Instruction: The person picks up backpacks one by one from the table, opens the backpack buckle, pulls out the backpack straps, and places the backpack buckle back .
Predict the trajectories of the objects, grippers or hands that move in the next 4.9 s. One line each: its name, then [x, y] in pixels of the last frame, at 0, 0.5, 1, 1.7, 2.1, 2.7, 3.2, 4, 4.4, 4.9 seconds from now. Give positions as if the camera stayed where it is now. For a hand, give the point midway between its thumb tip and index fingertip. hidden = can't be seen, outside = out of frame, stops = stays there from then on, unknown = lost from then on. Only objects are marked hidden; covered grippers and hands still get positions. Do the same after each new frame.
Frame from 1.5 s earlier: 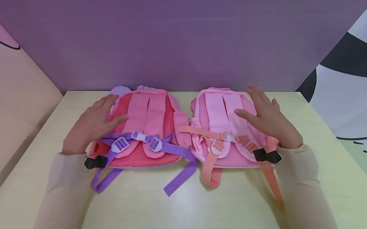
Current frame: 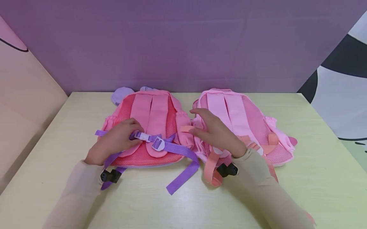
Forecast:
light pink backpack with orange straps: [237, 128] [237, 128] [237, 128] [237, 128] [236, 128] [233, 127] [230, 127] [226, 126] [224, 127] [221, 127]
left hand: [151, 138] [150, 138] [151, 138] [153, 137] [152, 131] [133, 119] [131, 119] [126, 121] stops
right hand: [198, 121] [189, 124] [187, 124] [190, 124] stops

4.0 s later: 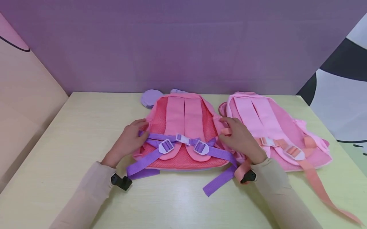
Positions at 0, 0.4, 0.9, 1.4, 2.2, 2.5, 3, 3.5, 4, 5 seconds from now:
left hand: [157, 127] [157, 128] [159, 127] [173, 128] [179, 129] [182, 136] [182, 138] stops
right hand: [226, 127] [225, 127] [225, 128] [224, 124] [233, 119] [224, 123] [240, 131] [234, 122] [206, 124] [193, 140]

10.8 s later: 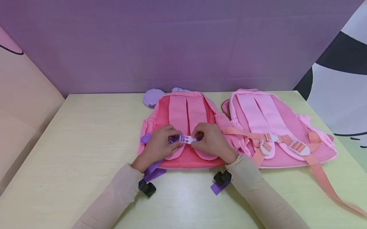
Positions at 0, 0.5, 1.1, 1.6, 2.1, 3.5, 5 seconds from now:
right hand: [198, 141] [200, 141] [200, 140] [200, 140] [199, 140] [190, 136] [190, 136]

